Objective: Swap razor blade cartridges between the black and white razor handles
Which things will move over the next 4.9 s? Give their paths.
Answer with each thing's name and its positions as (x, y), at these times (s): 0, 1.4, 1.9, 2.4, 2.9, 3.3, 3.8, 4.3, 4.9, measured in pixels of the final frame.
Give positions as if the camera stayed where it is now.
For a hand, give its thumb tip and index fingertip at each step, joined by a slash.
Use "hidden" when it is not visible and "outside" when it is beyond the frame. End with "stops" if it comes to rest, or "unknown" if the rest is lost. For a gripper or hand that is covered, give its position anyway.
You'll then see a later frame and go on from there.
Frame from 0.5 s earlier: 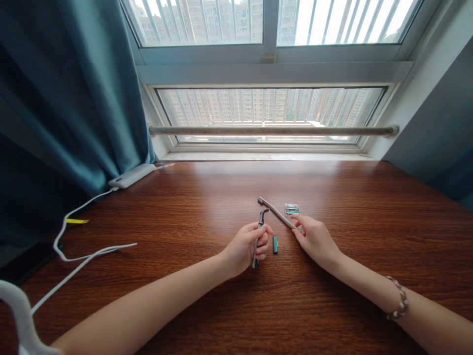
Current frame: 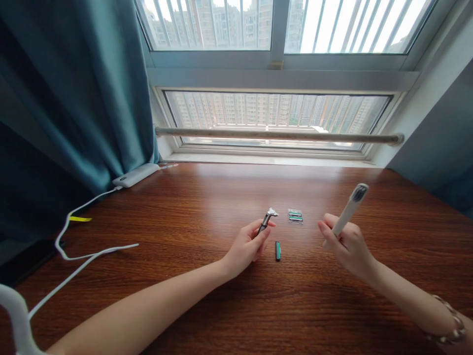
black and grey razor handle: (262, 228) (274, 235) (273, 242) (271, 247) (271, 244) stops
white toothbrush: (344, 217) (311, 234) (308, 232) (302, 237) (309, 231) (307, 230) (309, 231) (313, 228) (313, 227)
left hand: (271, 229)/(275, 228) (278, 240)/(284, 243) (275, 239)/(284, 246) (275, 238)/(289, 245) (274, 238)/(282, 244) (273, 237)/(279, 244) (274, 236)/(280, 244) (273, 234)/(281, 240) (272, 234)/(282, 240)
right hand: (320, 228)/(330, 240) (324, 246)/(321, 246) (318, 246)/(316, 249) (316, 249)/(313, 250) (320, 246)/(317, 249) (319, 247)/(311, 245) (320, 247)/(312, 245) (322, 245)/(316, 247) (322, 245)/(318, 248)

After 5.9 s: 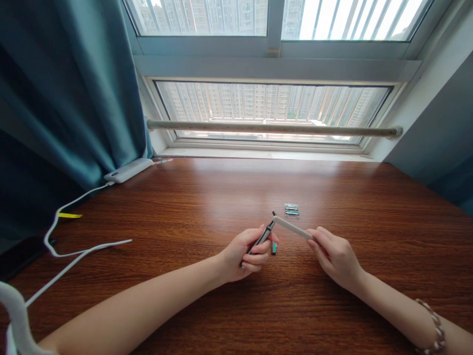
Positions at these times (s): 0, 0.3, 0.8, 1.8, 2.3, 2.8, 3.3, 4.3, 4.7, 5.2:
black and grey razor handle: (259, 240) (261, 239) (261, 240) (260, 238) (260, 236) (262, 234) (265, 231) (266, 228) (262, 229) (263, 226)
white toothbrush: (297, 230) (301, 226) (302, 226) (303, 225) (303, 223) (305, 223) (302, 223) (301, 225) (293, 232) (296, 227)
left hand: (265, 227)/(276, 240) (265, 228)/(277, 242) (267, 231)/(277, 242) (265, 226)/(274, 234) (265, 226)/(272, 231) (266, 228)/(270, 227) (270, 238)/(271, 230) (270, 234)/(270, 224) (270, 235)/(268, 224) (267, 229)/(268, 223)

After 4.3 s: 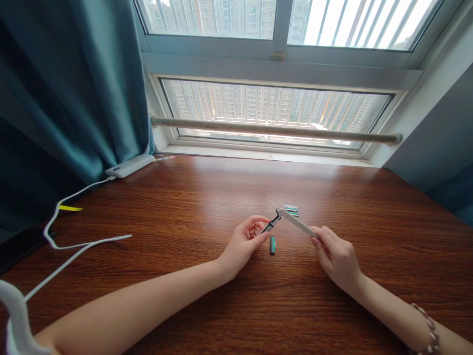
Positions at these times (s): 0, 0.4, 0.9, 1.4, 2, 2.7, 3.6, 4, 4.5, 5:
black and grey razor handle: (267, 228) (263, 229) (264, 225) (265, 237) (266, 235) (265, 234) (263, 232) (261, 237) (241, 206) (242, 217)
white toothbrush: (302, 226) (293, 233) (296, 228) (298, 226) (300, 224) (300, 224) (303, 220) (301, 225) (306, 217) (302, 221)
left hand: (270, 234)/(271, 224) (271, 235)/(268, 224) (268, 229)/(269, 223) (267, 229)/(277, 229) (267, 227)/(277, 225) (266, 226)/(273, 220) (263, 224)/(273, 221) (265, 227)/(278, 227) (248, 199)/(252, 202) (249, 210)/(245, 211)

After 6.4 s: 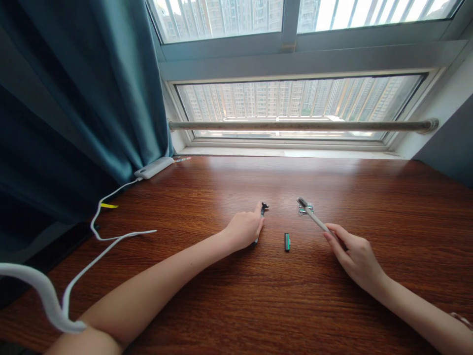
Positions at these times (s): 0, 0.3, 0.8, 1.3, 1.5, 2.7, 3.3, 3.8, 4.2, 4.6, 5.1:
white toothbrush: (317, 220) (317, 220) (304, 219) (242, 201) (249, 214) (266, 232) (275, 231) (276, 234) (280, 236) (280, 236) (272, 232)
green and black razor cartridge: (287, 242) (287, 242) (287, 242) (287, 242) (287, 242) (287, 220) (304, 205) stops
left hand: (264, 219)/(262, 204) (264, 219)/(261, 203) (280, 226)/(281, 215) (245, 192)/(254, 204) (259, 199)/(258, 210) (281, 221)/(287, 233) (284, 228)/(283, 238) (285, 229)/(286, 239) (287, 232)/(288, 242) (289, 235)/(290, 244) (280, 224)/(287, 235)
right hand: (328, 237)/(322, 230) (327, 238)/(322, 231) (311, 239)/(309, 247) (287, 233)/(286, 226) (290, 258)/(289, 234) (291, 233)/(286, 214) (311, 208)/(299, 208) (309, 211)/(297, 205) (311, 211)/(299, 205) (311, 213)/(301, 206) (307, 212)/(300, 204)

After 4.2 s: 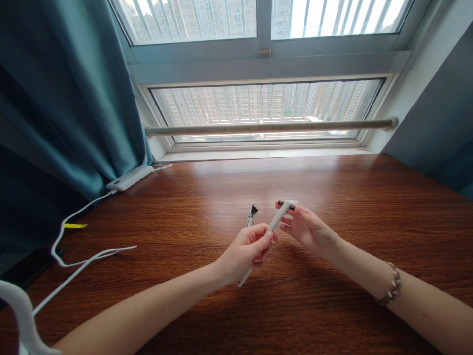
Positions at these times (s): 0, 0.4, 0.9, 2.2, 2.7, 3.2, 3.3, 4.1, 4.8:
white toothbrush: (268, 237) (268, 237) (261, 233) (269, 231) (264, 232) (268, 236) (268, 236) (263, 227) (262, 222)
left hand: (274, 232)/(276, 241) (276, 235)/(278, 243) (267, 225)/(275, 235) (275, 234)/(273, 241) (271, 229)/(271, 239) (274, 233)/(276, 244) (275, 234)/(277, 243) (269, 228)/(270, 237) (267, 225)/(267, 235)
right hand: (296, 209)/(285, 204) (296, 211)/(286, 205) (292, 210)/(286, 203) (297, 203)/(287, 203) (291, 210)/(287, 200) (291, 212)/(287, 197) (290, 213)/(287, 197) (287, 217)/(284, 198) (287, 219)/(284, 199)

